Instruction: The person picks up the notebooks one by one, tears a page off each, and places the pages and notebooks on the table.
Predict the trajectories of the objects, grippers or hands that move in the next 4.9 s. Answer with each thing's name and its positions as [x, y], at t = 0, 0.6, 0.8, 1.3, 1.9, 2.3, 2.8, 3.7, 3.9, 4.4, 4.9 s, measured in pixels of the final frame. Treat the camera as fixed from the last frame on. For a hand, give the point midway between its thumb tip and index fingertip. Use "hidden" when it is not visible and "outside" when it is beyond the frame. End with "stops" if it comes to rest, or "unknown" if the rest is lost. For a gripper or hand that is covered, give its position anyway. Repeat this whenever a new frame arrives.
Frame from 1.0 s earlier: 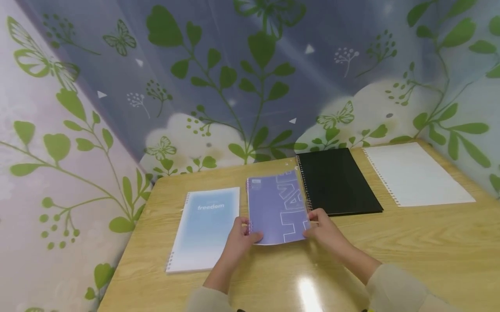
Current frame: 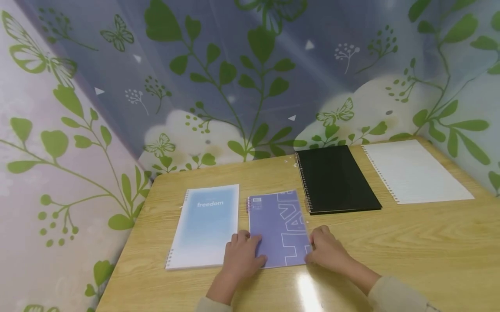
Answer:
purple spiral notebook: [278, 229] [278, 227] [276, 226] [275, 226] [268, 225] [258, 227] [250, 231] stops
left hand: [263, 241] [260, 233] [261, 214] [256, 192] [244, 200] [224, 202] [206, 213] [214, 225] stops
right hand: [307, 248] [301, 237] [290, 225] [259, 236] [247, 242] [270, 217] [291, 212] [288, 211] [289, 207] [289, 202] [286, 201]

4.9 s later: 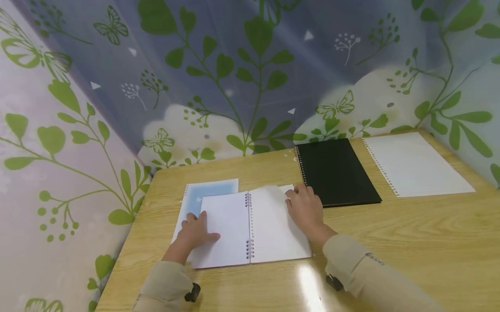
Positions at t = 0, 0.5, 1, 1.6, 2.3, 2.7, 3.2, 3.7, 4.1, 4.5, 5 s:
left hand: [213, 220] [233, 207] [244, 205] stops
right hand: [285, 196] [287, 203] [292, 208] [292, 213] [293, 215] [296, 216] [294, 213] [300, 237] [299, 238] [299, 237] [300, 232]

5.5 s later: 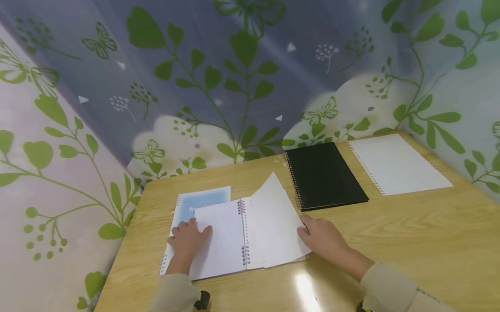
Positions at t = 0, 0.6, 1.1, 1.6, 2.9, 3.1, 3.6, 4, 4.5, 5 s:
purple spiral notebook: [242, 234] [249, 235] [249, 234] [249, 234] [250, 229] [257, 227] [269, 229] [267, 227] [275, 226] [271, 232]
white notebook page: [276, 225] [366, 183] [421, 209] [466, 231] [465, 227] stops
left hand: [207, 220] [199, 235] [202, 232] [202, 233] [205, 204] [219, 198] [247, 196] [257, 204] [265, 222] [263, 231]
right hand: [299, 225] [394, 198] unknown

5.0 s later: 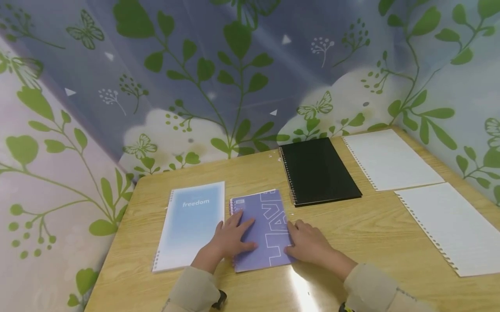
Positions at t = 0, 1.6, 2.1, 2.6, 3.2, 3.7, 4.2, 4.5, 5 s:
black spiral notebook: [319, 171] [320, 174] [326, 173] [340, 189] [339, 219] [338, 219] [338, 216] [335, 215] [328, 220]
left hand: [256, 227] [297, 187] [297, 186] [306, 205] [305, 239] [310, 239] [311, 232] [300, 198] [285, 171]
right hand: [285, 231] [348, 187] unknown

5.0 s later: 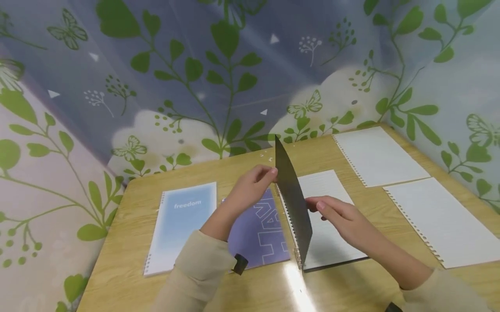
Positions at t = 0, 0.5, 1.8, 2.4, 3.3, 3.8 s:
black spiral notebook: [316, 218] [305, 219] [289, 226] stops
left hand: [275, 170] [258, 168] [225, 210] [227, 216] [276, 203] [275, 203]
right hand: [308, 200] [290, 227] [342, 210] [341, 209] [339, 191] [337, 195]

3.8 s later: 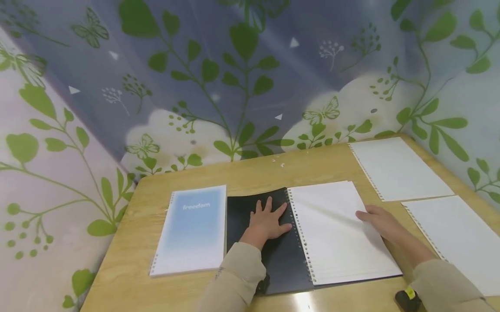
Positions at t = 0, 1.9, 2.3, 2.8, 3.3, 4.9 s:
black spiral notebook: [298, 236] hidden hidden hidden hidden [292, 248]
right hand: [352, 206] [361, 213] [363, 210] [368, 226] [373, 233] unknown

